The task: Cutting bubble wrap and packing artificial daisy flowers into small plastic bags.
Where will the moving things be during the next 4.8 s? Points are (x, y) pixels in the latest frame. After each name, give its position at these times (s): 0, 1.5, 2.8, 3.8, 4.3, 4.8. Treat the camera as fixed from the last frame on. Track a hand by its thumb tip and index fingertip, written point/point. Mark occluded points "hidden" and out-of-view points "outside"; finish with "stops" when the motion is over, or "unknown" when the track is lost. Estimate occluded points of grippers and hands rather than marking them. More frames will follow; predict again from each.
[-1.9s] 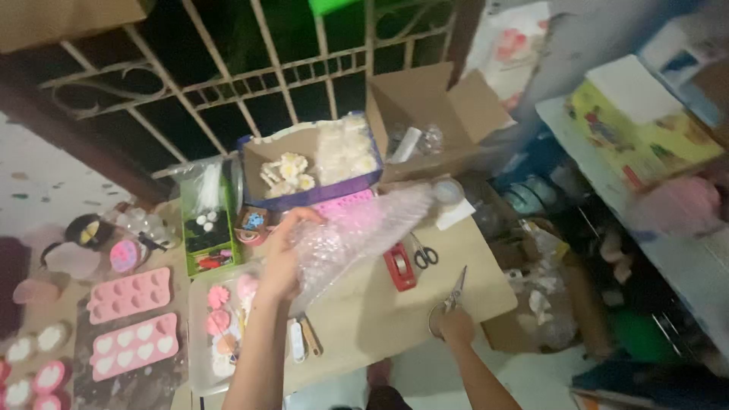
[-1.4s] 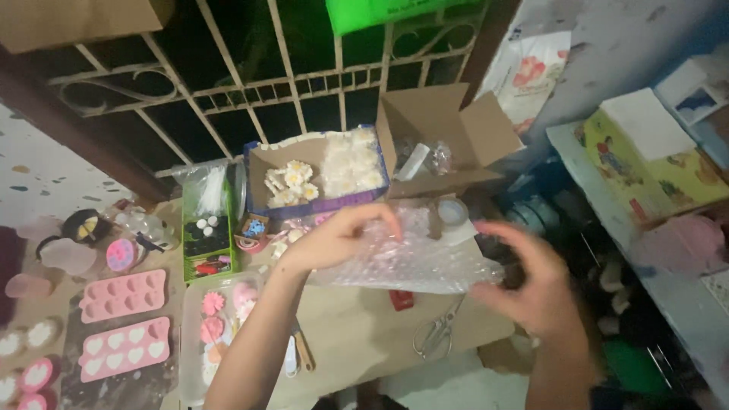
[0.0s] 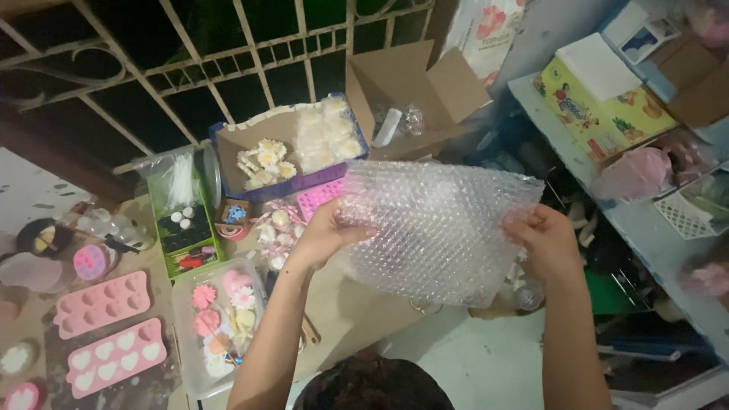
clear bubble wrap sheet: (436, 231) (352, 266) (373, 273) (378, 276) (379, 287) (384, 293)
large silver scissors: (442, 279) (442, 279) (450, 344) (433, 317) (430, 311) (439, 288)
left hand: (371, 231)/(372, 206) (334, 310)/(334, 311) (408, 288)/(408, 288) (407, 302)/(413, 300) (405, 315)/(411, 313) (408, 335)/(410, 327)
right hand: (508, 223)/(508, 210) (402, 267)/(402, 261) (469, 360)/(439, 375) (450, 318)/(421, 339) (445, 312)/(420, 333) (450, 287)/(431, 306)

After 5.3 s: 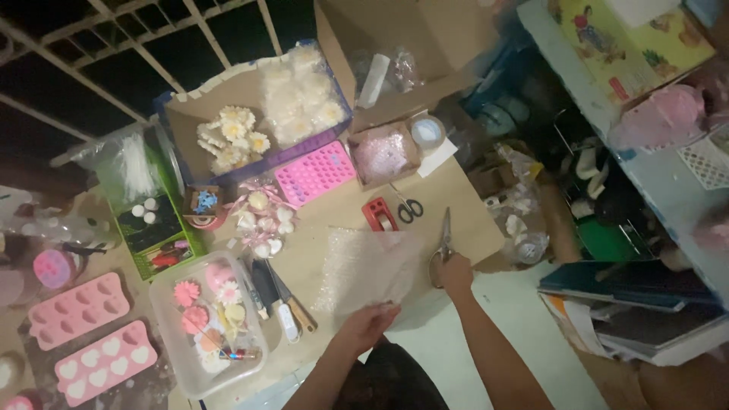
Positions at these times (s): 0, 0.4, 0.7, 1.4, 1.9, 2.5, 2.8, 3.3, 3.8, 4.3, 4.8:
clear bubble wrap sheet: (367, 268) (370, 265) (372, 262) (477, 211) (443, 209) (423, 245) (438, 248) (448, 253) (456, 179) (443, 197) (425, 188)
left hand: (391, 308)/(393, 303) (403, 300)/(408, 296) (326, 300)/(355, 298) (385, 227)/(395, 205) (364, 222)/(385, 201) (298, 228)/(363, 207) (372, 224)/(381, 196) (374, 180)/(389, 154) (367, 175)/(397, 158) (405, 176)/(402, 134) (395, 175)/(411, 154)
right hand: (436, 251)/(447, 260) (411, 248)/(413, 257) (380, 268)/(387, 261) (554, 209)/(556, 192) (532, 235)/(528, 215) (472, 227)/(472, 211) (482, 252)/(476, 229) (542, 281)/(520, 262) (537, 253)/(526, 228) (524, 293)/(519, 243) (481, 253)/(490, 210)

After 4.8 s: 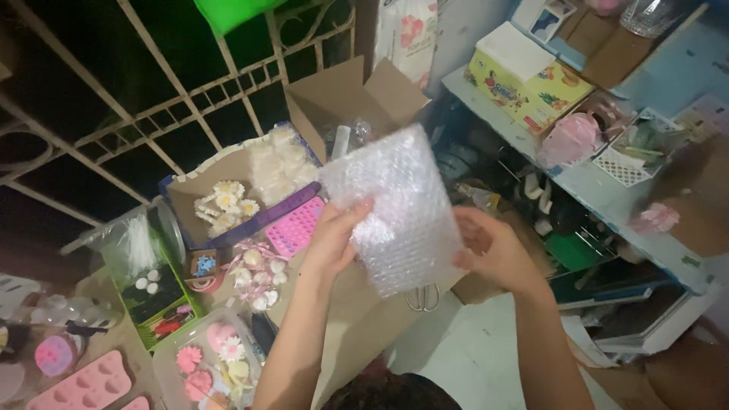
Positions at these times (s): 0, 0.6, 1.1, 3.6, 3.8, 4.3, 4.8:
clear bubble wrap sheet: (393, 211) (393, 216) (388, 215) (332, 165) (333, 164) (351, 175) (364, 184)
large silver scissors: (423, 290) (423, 290) (423, 290) (458, 265) (455, 266) (450, 273) (450, 273)
left hand: (367, 202)/(377, 187) (371, 205)/(375, 198) (362, 201)/(356, 191) (336, 187)/(324, 155) (334, 185)/(327, 154) (353, 193)/(345, 159) (360, 203)/(354, 166)
right hand: (448, 255)/(447, 220) (420, 247)/(423, 219) (414, 258)/(413, 231) (527, 313)/(450, 337) (502, 282)/(456, 307) (509, 295)/(465, 306) (489, 276)/(436, 292)

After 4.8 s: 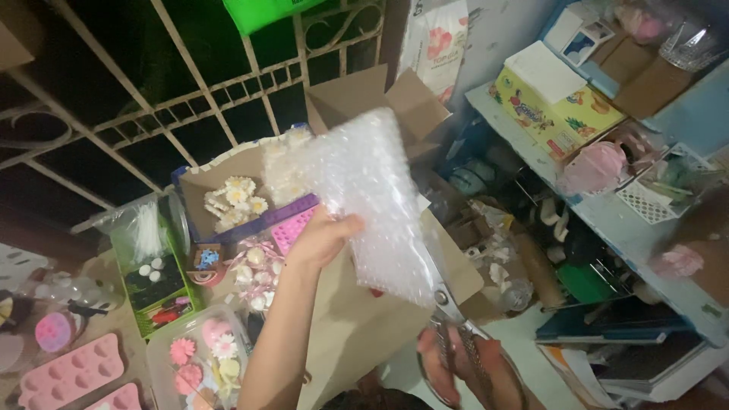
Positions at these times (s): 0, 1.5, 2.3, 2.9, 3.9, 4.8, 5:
clear bubble wrap sheet: (367, 205) (399, 266) (394, 274) (364, 187) (392, 192) (400, 207) (394, 208)
large silver scissors: (445, 305) (459, 293) (456, 263) (449, 343) (442, 328) (441, 334) (441, 335)
left hand: (360, 225)/(358, 186) (384, 273)/(390, 234) (387, 284)/(395, 256) (360, 202)/(356, 187) (383, 213)/(382, 200) (388, 232)/(387, 216) (387, 232)/(388, 218)
right hand: (484, 314)/(430, 323) (501, 337)/(427, 331) (506, 295)/(436, 305) (441, 360)/(447, 337) (438, 340)/(431, 337) (432, 352)/(426, 326) (431, 357)/(426, 339)

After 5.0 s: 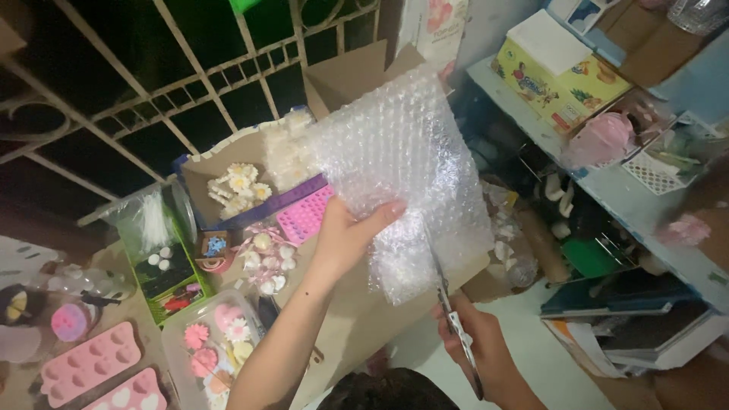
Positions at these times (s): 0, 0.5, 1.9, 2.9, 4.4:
clear bubble wrap sheet: (404, 184) (418, 201) (403, 240) (400, 238) (437, 256)
large silver scissors: (450, 312) (449, 314) (460, 320) (462, 314) (474, 298)
left hand: (398, 210)/(398, 196) (408, 228)/(410, 214) (354, 234)/(379, 213) (347, 228)/(377, 203) (407, 245)/(430, 227)
right hand: (442, 334)/(435, 316) (440, 335)/(434, 317) (467, 352)/(464, 326) (460, 346)/(467, 326) (469, 328)/(478, 306)

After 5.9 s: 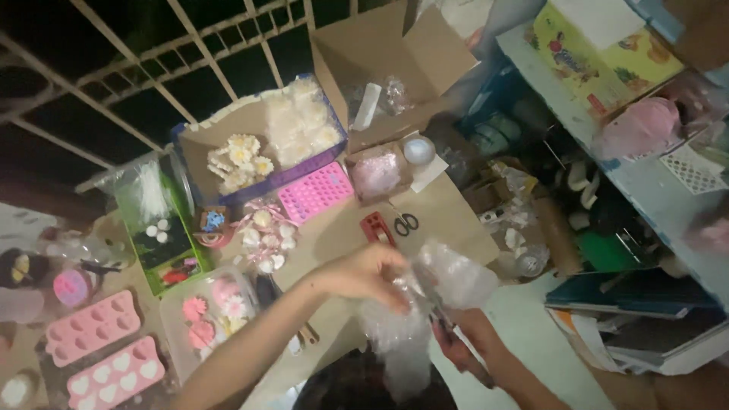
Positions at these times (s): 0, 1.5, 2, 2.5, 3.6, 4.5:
clear bubble wrap sheet: (412, 310) (325, 202) (325, 195) (318, 191) (294, 187) (270, 185)
large silver scissors: (441, 315) (449, 250) (446, 243) stops
small bubble wrap piece: hidden hidden hidden (320, 221) (297, 221) (223, 233)
white artificial daisy: hidden (266, 163) (266, 163) (266, 163) (266, 163) (231, 163)
left hand: (400, 307)/(426, 278) (303, 227)/(298, 215) (304, 217)/(301, 215) (295, 205)/(295, 214) (290, 225)/(294, 218) (217, 239)/(212, 214)
right hand: (437, 339)/(442, 344) (453, 265)/(463, 260) (383, 219)/(386, 212) (324, 213)/(321, 206) (311, 171)/(310, 164) (230, 179)/(222, 147)

